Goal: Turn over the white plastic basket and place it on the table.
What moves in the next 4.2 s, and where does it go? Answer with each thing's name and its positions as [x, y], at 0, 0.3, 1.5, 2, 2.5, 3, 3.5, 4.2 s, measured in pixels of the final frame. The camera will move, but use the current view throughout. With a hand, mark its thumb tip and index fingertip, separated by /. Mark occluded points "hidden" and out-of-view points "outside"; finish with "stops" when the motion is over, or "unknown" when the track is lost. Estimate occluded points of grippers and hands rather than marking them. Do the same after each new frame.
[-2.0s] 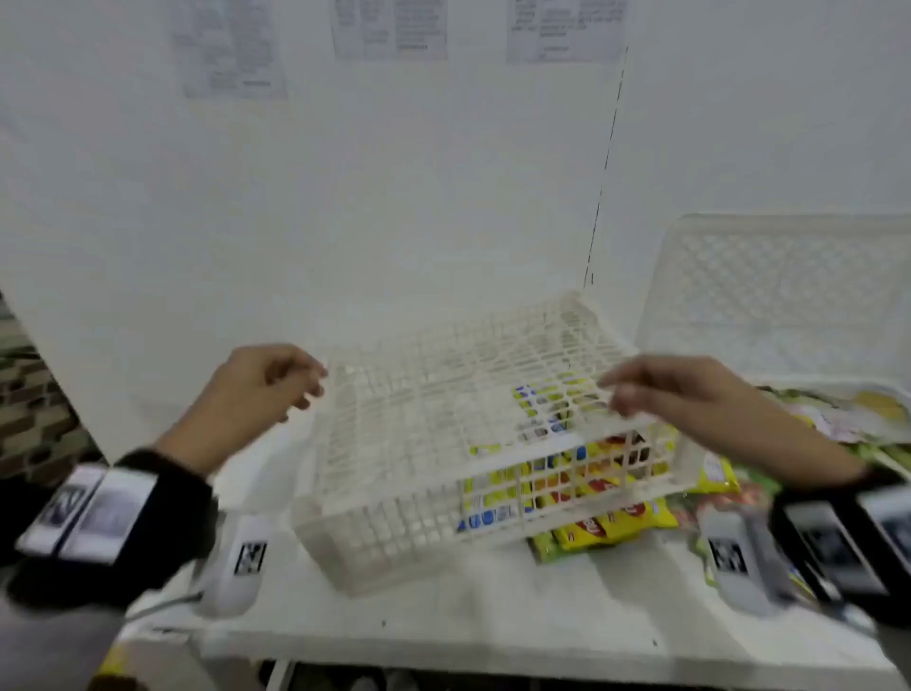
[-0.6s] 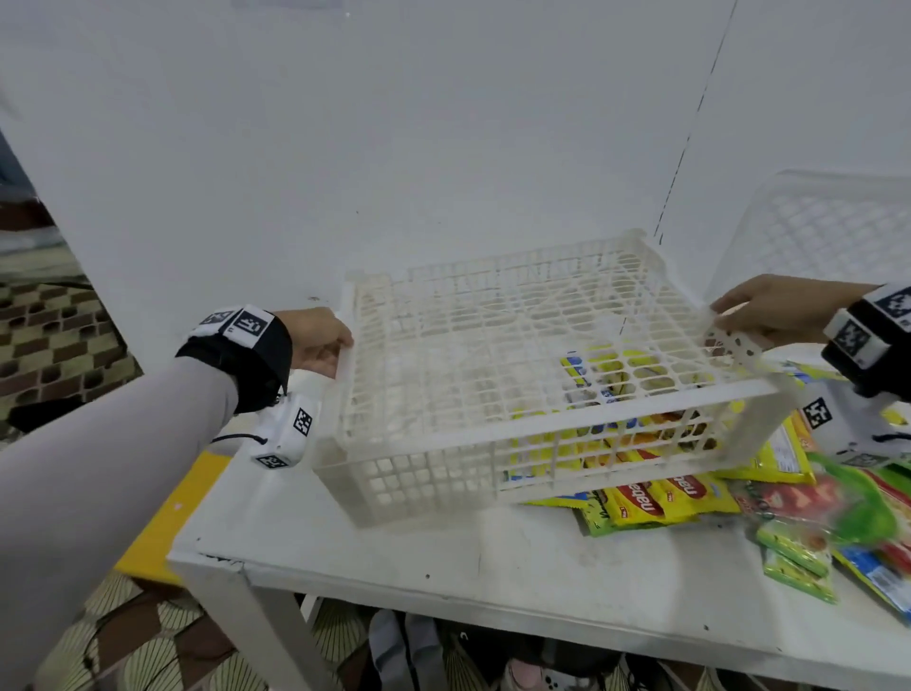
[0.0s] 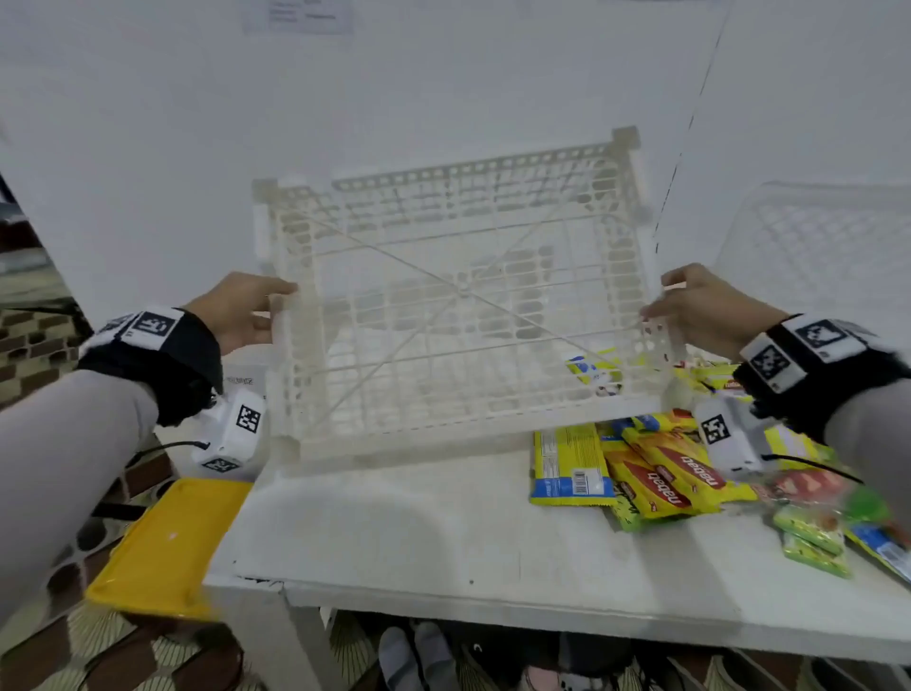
white plastic basket: [463, 296] [434, 295] [369, 284] [357, 355] [345, 427] [387, 415] [426, 414] [434, 407]
left hand: [300, 291]/[299, 296] [243, 227]/[255, 268] [167, 272]/[219, 261] unknown
right hand: [641, 316]/[655, 283] [628, 253]/[611, 286] [592, 279]/[538, 299] unknown

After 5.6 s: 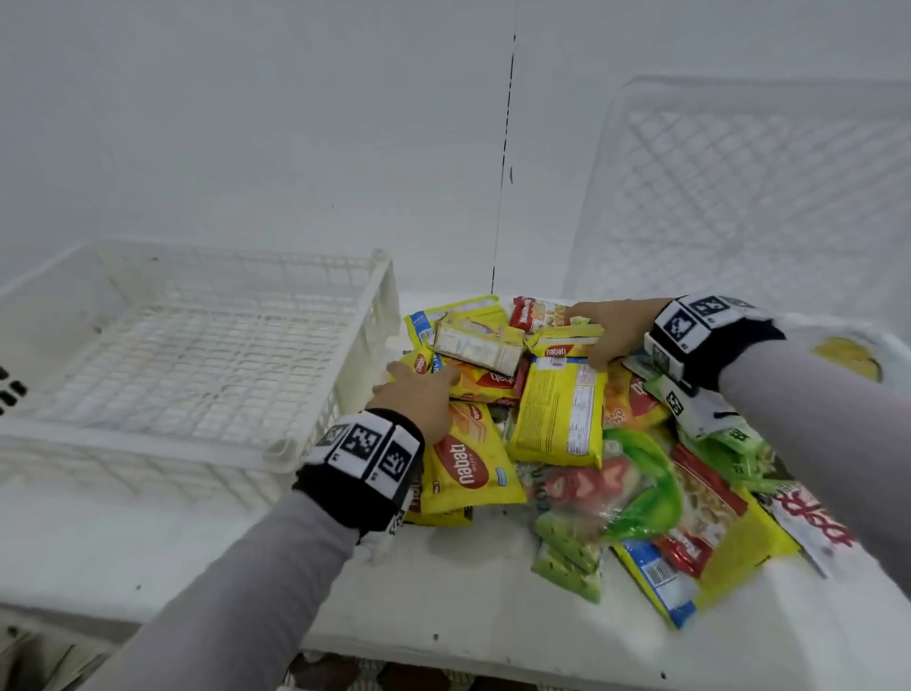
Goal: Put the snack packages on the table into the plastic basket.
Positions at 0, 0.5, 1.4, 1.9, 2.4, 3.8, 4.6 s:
yellow Nabati wafer pack: [559, 410] [559, 409] [544, 394] [575, 374] [684, 305] [622, 410] [312, 171]
yellow Nabati wafer pack: hidden hidden [552, 452] [567, 452] [647, 374] [612, 505] [334, 273]
yellow Nabati wafer pack: hidden hidden hidden hidden [409, 380] [419, 366] [204, 284]
yellow Nabati wafer pack: hidden hidden hidden hidden hidden [506, 236] [242, 202]
left hand: [438, 411]/[448, 380] [461, 401]/[442, 371] [458, 381]/[454, 376] [449, 379]/[450, 384] [452, 385]/[451, 375] [465, 276]/[449, 289] [226, 178]/[193, 199]
right hand: [591, 363]/[566, 312] [610, 363]/[596, 337] [549, 412]/[565, 369] [583, 398]/[581, 360] [680, 321]/[672, 326] [638, 435]/[610, 397] [383, 201]/[396, 197]

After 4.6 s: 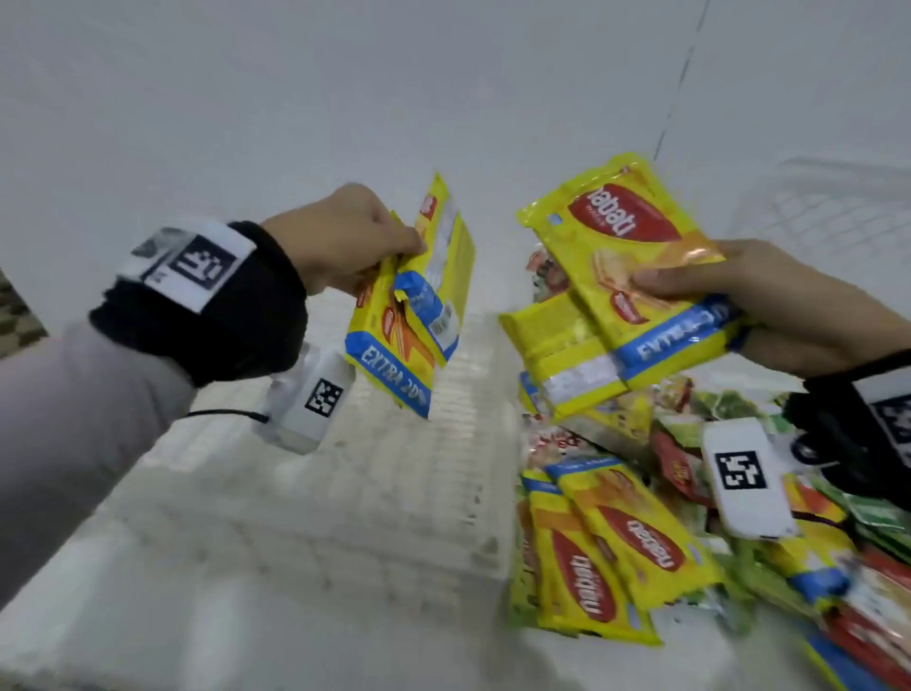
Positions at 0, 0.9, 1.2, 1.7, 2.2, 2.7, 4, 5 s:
yellow Nabati wafer pack: [633, 264] [285, 393] [286, 368] [287, 328] [287, 328] [287, 328] [287, 328] [338, 389]
yellow Nabati wafer pack: [567, 356] [465, 354] [439, 353] [439, 353] [439, 353] [439, 353] [439, 353] [453, 381]
yellow Nabati wafer pack: [390, 349] [314, 403] [310, 394] [254, 367] [243, 377] [235, 383] [228, 382] [218, 384]
yellow Nabati wafer pack: [441, 268] [371, 411] [363, 410] [369, 414] [300, 374] [307, 388] [290, 397] [290, 386]
left hand: [423, 242]/[401, 264] [350, 370]/[369, 368] [332, 384]/[364, 347] [253, 340]/[287, 327] [239, 361]/[250, 344] [247, 372]/[249, 352] [261, 410]/[255, 366] [431, 429]/[435, 401]
right hand: [638, 286]/[624, 277] [349, 346]/[391, 331] [342, 385]/[377, 355] [352, 373]/[385, 332] [300, 347]/[328, 322] [338, 398]/[327, 377] [274, 426]/[304, 407] [488, 354]/[489, 353]

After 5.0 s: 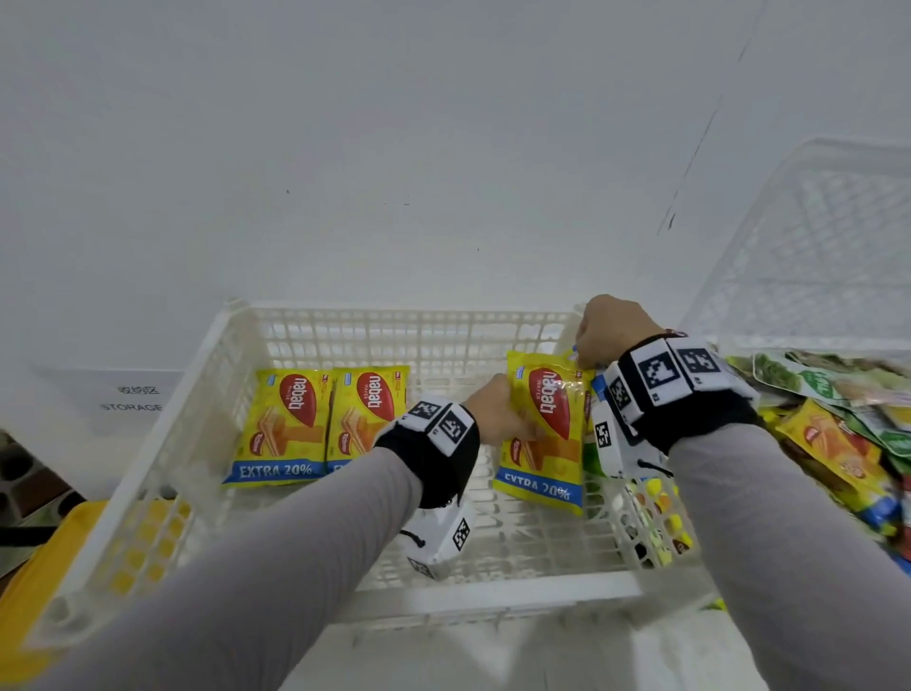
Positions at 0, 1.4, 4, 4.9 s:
yellow Nabati wafer pack: [544, 430] [300, 417] [279, 420] [279, 420]
yellow Nabati wafer pack: [591, 392] [361, 426] [374, 369] [374, 369]
green Pandan wafer pack: hidden [581, 383] [589, 361] [437, 393]
green Pandan wafer pack: hidden [592, 362] hidden [485, 385]
left hand: [543, 438]/[524, 405] [277, 396]/[291, 368] [574, 358]/[573, 350] [426, 383]/[410, 356]
right hand: [588, 354]/[587, 353] [348, 430]/[339, 435] [595, 301]/[593, 312] [483, 377]/[486, 381]

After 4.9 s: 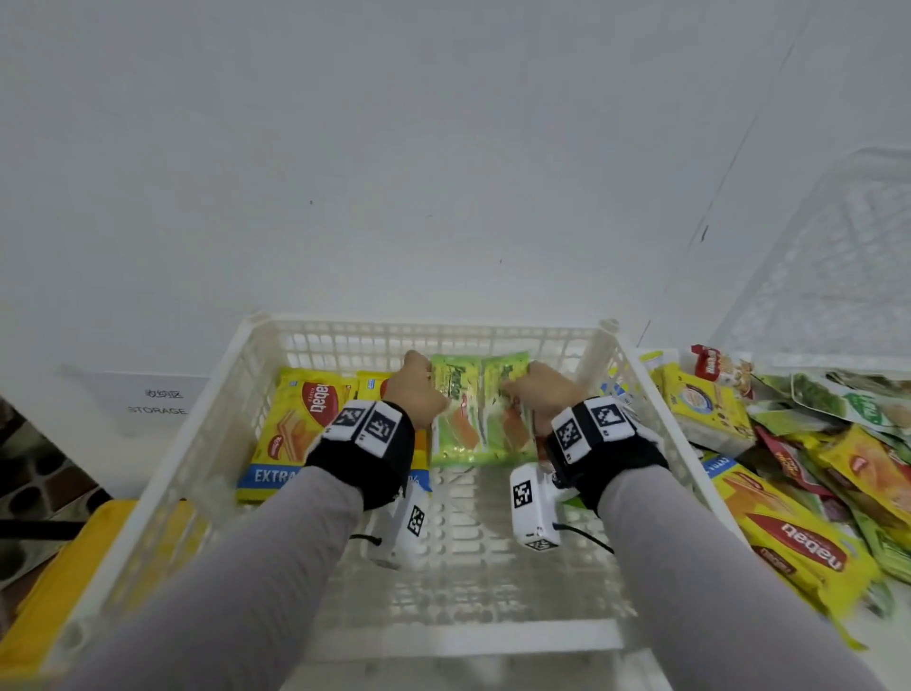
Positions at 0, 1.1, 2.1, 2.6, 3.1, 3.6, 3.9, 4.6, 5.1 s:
clear and green candy pouch: hidden hidden [514, 453] [512, 450] [531, 391] [526, 390] [517, 412] [512, 439] [507, 436]
green Pandan wafer pack: [457, 410] [461, 433] [455, 446] [455, 455] stops
green Pandan wafer pack: [507, 406] [478, 421] hidden hidden hidden hidden hidden hidden hidden
left hand: [446, 398]/[430, 370] [437, 421]/[456, 359] [461, 462]/[468, 397] [460, 465]/[467, 401] [465, 453]/[466, 391] [486, 402]/[488, 389] [469, 398]/[485, 366] [470, 458]/[468, 410] [463, 456]/[463, 421]
right hand: [504, 394]/[507, 399] [484, 412]/[489, 395] [524, 413]/[526, 410] [517, 409]/[525, 409] [584, 379]/[583, 372] [573, 399]/[578, 396] [519, 405]/[539, 374] [535, 425]/[546, 406] [501, 456]/[494, 406]

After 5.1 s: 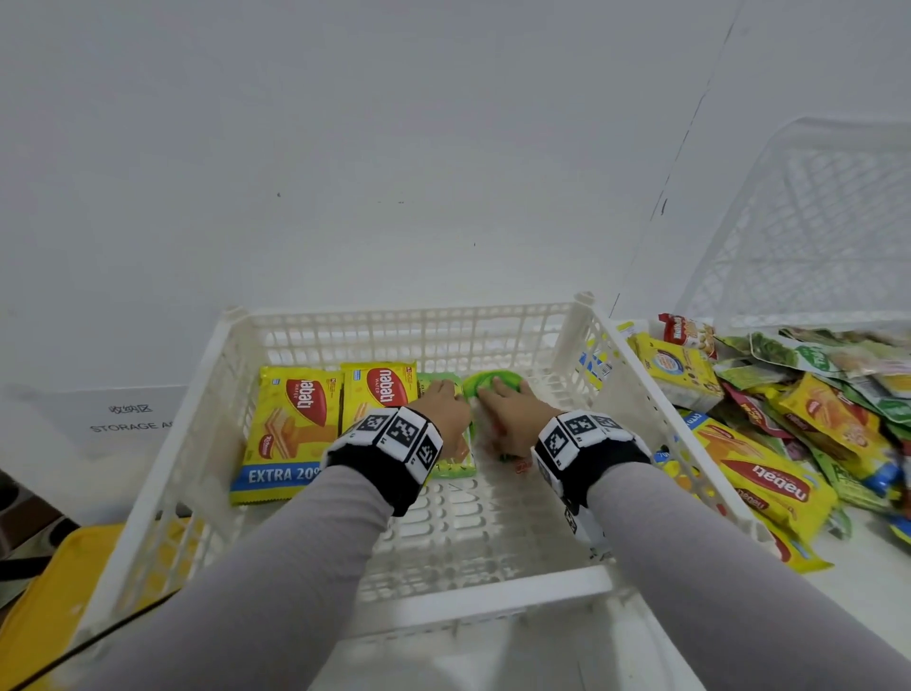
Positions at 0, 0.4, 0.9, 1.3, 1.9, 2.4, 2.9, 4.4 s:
white and pink snack sachet: hidden hidden hidden hidden [851, 352] [842, 370] [854, 355] [899, 360]
green snack sachets: hidden hidden hidden hidden [902, 405] [905, 426] [901, 406] outside
left hand: [456, 436]/[452, 403] [469, 424]/[467, 383] [602, 315]/[589, 292] [817, 319]/[811, 249] [844, 355]/[841, 317] [837, 381]/[808, 362] [823, 342]/[840, 323] [852, 346]/[834, 343]
right hand: [492, 433]/[480, 386] [494, 420]/[479, 383] [593, 329]/[576, 282] [848, 358]/[830, 300] [894, 430]/[870, 348] [874, 406]/[838, 356] [899, 368]/[849, 332] outside

